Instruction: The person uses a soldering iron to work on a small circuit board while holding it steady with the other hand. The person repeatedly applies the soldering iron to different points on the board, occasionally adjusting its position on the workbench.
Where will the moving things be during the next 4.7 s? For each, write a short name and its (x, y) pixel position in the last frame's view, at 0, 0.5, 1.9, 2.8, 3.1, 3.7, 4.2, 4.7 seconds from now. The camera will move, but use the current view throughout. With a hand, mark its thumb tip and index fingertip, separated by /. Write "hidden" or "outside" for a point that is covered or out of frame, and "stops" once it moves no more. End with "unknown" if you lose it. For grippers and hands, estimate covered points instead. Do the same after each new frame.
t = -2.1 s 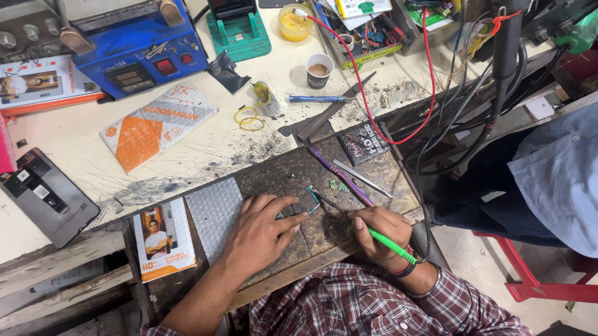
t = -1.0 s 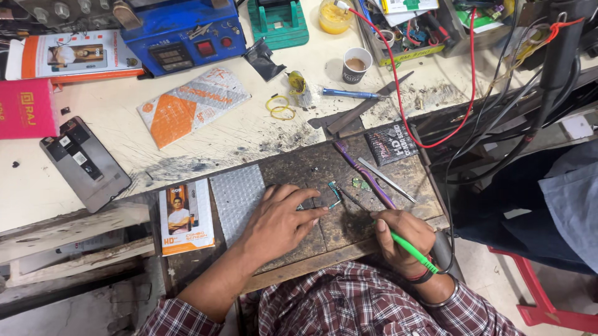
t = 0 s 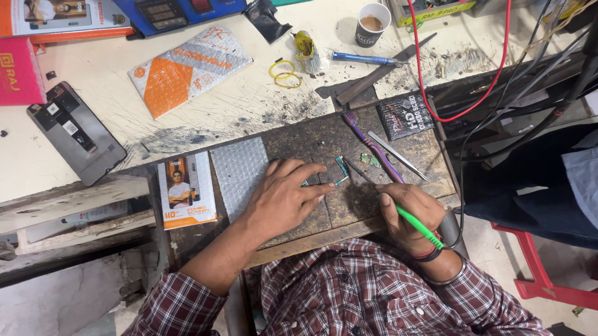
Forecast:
green-handled soldering iron: (400, 210) (400, 208) (400, 210) (405, 214) (404, 216) (434, 232) (404, 206) (408, 208)
right hand: (383, 190)/(382, 187) (382, 189)/(383, 188) (383, 190)/(382, 188) (390, 196)/(390, 191) (391, 197)/(388, 193) (418, 210)/(408, 199) (391, 190)/(386, 187) (397, 191)/(393, 189)

